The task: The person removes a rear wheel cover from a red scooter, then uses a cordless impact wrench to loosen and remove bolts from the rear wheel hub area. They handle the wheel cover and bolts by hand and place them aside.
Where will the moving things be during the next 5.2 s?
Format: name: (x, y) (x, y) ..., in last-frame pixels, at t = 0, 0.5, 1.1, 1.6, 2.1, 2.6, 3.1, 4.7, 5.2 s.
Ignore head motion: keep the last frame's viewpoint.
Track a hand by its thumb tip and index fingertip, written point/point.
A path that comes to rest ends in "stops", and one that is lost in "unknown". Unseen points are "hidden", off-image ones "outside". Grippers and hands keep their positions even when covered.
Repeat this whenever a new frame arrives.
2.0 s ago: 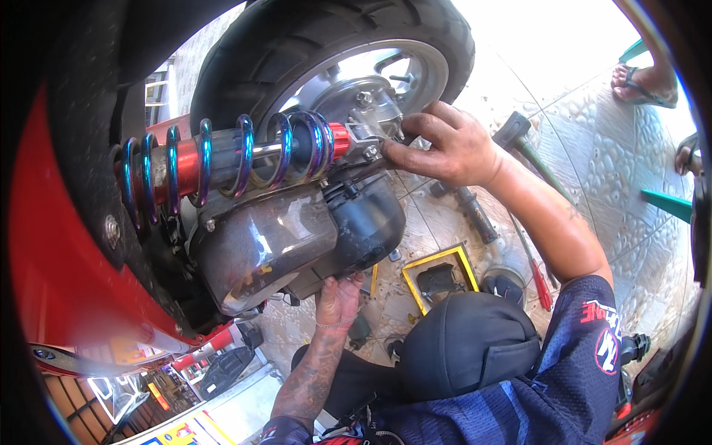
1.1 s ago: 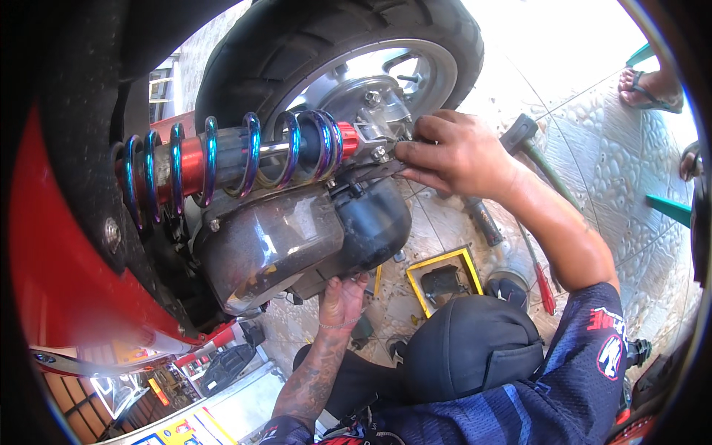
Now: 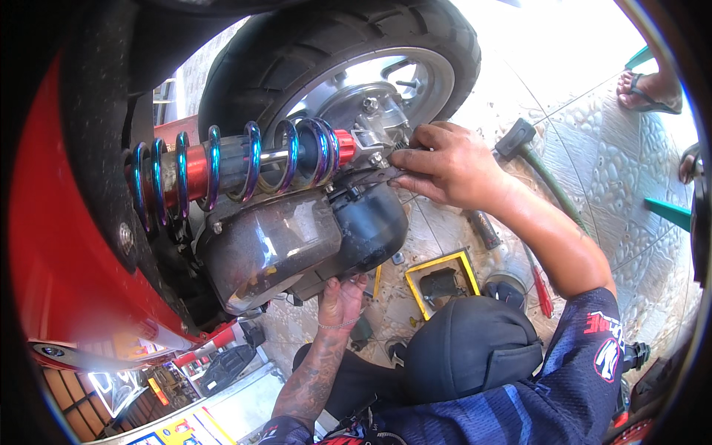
black scooter transmission cover: (363, 236) (364, 237) (366, 235) (366, 235) (366, 234) (360, 240) (360, 236) (353, 256) (350, 265)
small dark-handled pliers: (395, 165) (395, 147) (390, 165) (392, 152) (417, 154) (416, 197) (436, 225) hidden hidden
left hand: (329, 281)/(339, 261) (332, 280)/(340, 259) (333, 280)/(340, 260) (333, 280)/(339, 258) (333, 279)/(341, 256) (331, 277)/(343, 253) (317, 283)/(330, 257) (296, 294)/(306, 266) (300, 294)/(310, 269)
right hand: (406, 180)/(394, 158) (412, 165)/(398, 150) (405, 174)/(399, 152) (421, 167)/(401, 150) (429, 168)/(438, 148) (389, 218)/(392, 202) (447, 242)/(450, 221) (383, 228)/(398, 208) (395, 242)/(417, 213)

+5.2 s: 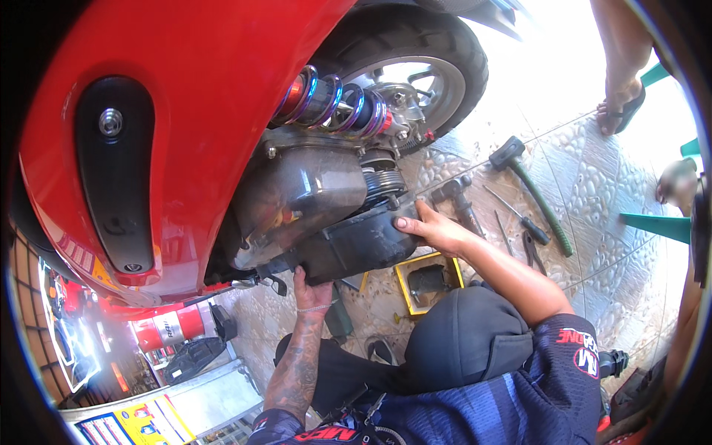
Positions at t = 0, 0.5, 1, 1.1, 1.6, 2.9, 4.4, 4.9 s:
black scooter transmission cover: (350, 245) (350, 258) (342, 292) (335, 309) (305, 396) (335, 390) (362, 281) outside
left hand: (297, 268)/(309, 248) (303, 278)/(318, 262) (318, 291)/(329, 272) (320, 294)/(331, 276) (304, 342)/(311, 324) (271, 381)/(275, 374) (248, 366)/(255, 345) (265, 380)/(277, 341)
right hand: (398, 222)/(415, 208) (427, 245)/(409, 225) (444, 249)/(426, 246) (450, 260)/(434, 255) (425, 386)/(469, 292) outside (279, 442)/(269, 432) outside

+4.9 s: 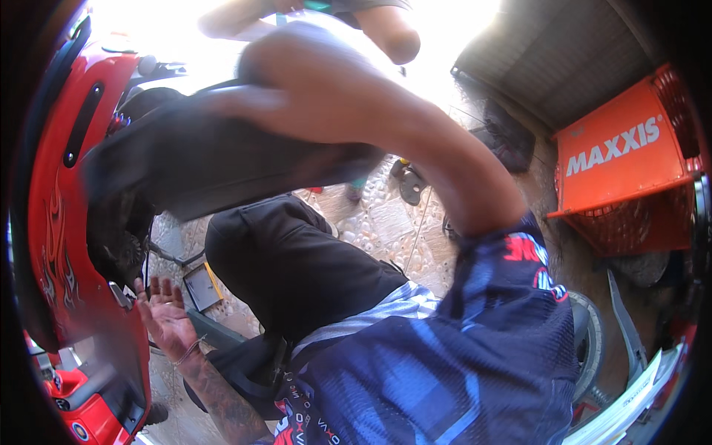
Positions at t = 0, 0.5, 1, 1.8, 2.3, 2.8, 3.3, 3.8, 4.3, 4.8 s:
black scooter transmission cover: (228, 156) (506, 159) (563, 227) (505, 261) (467, 255) (467, 255) (467, 255) hidden hidden hidden
left hand: (139, 304)/(140, 278) (177, 267)/(177, 251) (188, 270)/(181, 256) (222, 264)/(201, 261) (230, 273)/(197, 287) (242, 262)/(211, 278) (249, 256)/(215, 260) (246, 261)/(220, 273) stops
right hand: (219, 118)/(256, 101) (546, 141)/(546, 147) (585, 218)/(586, 233) (515, 252)/(510, 256) (455, 237)/(454, 244) (434, 239)/(437, 247) (411, 238)/(420, 235) (170, 161)/(172, 153) (161, 158)/(165, 153) (162, 161)/(163, 156)

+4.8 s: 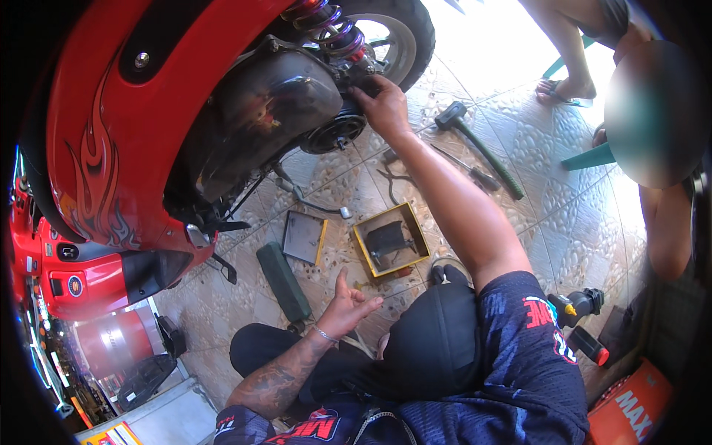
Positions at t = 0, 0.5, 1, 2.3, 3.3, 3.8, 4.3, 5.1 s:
small dark rag: (366, 86) (364, 85) (374, 122) (364, 109) (290, 161) (257, 188) (264, 182) hidden
left hand: (380, 300)/(342, 272) (381, 300)/(342, 274) (388, 299)/(343, 269) (353, 299)/(327, 279) (385, 298)/(339, 269) (383, 304)/(382, 286) (388, 305)/(347, 271) (395, 320)/(348, 278)
right hand: (353, 92)/(358, 82) (354, 89)/(361, 80) (377, 102)/(367, 111) (349, 113)/(355, 107) (282, 217)/(291, 204) (253, 193)/(251, 179) (260, 187)/(256, 175) (305, 144)/(304, 130)

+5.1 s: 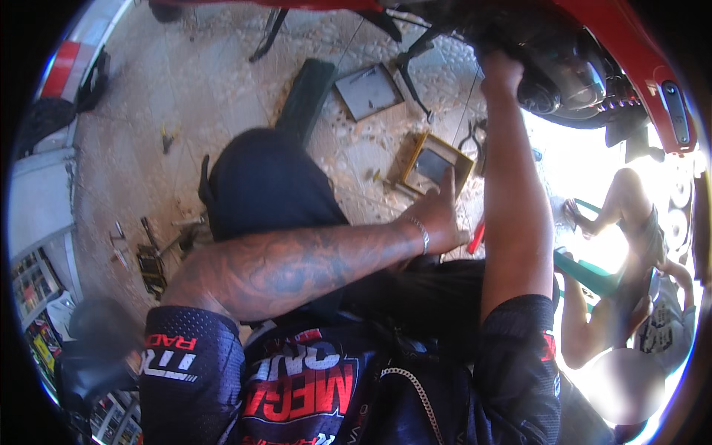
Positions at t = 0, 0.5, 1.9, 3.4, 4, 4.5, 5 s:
left hand: (465, 238)/(439, 170) (469, 240)/(442, 167) (440, 236)/(426, 163) (434, 230)/(440, 179) (457, 241)/(431, 173) (453, 236)/(427, 168) (452, 231)/(427, 169)
right hand: (477, 57)/(484, 51) (500, 37)/(512, 30) (174, 126)/(183, 95) (460, 53)/(458, 43) (450, 114)/(467, 109) (473, 136)/(483, 132) (460, 31)/(449, 38)

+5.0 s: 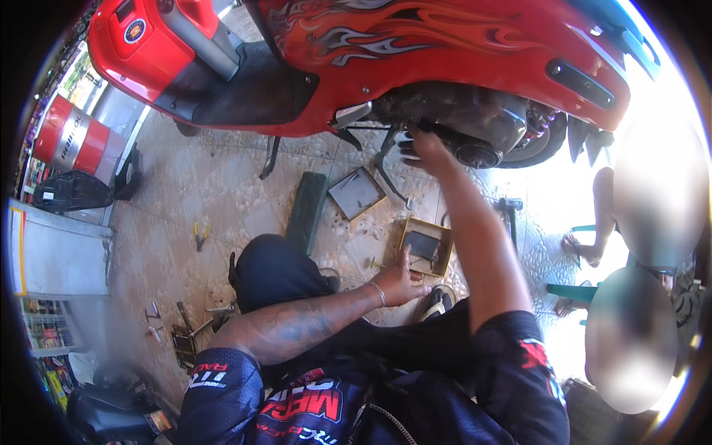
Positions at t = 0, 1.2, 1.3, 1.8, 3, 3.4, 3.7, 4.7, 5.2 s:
cordless impact wrench: hidden hidden hidden hidden (460, 439) outside (513, 341) (389, 292) (396, 280)
small dark rag: hidden (510, 293) (505, 302) (577, 343) hidden hidden hidden hidden hidden
left hand: (428, 291)/(402, 247) (404, 299)/(394, 251) (403, 297)/(394, 250) (383, 276)/(389, 245) (396, 274)/(405, 248) (438, 291)/(431, 227) (431, 340)/(451, 242) (393, 308)/(407, 250) (392, 311)/(412, 246)
right hand: (406, 125)/(403, 132) (498, 287)/(502, 283) (493, 301)/(496, 297) (567, 343)/(571, 338) outside unknown

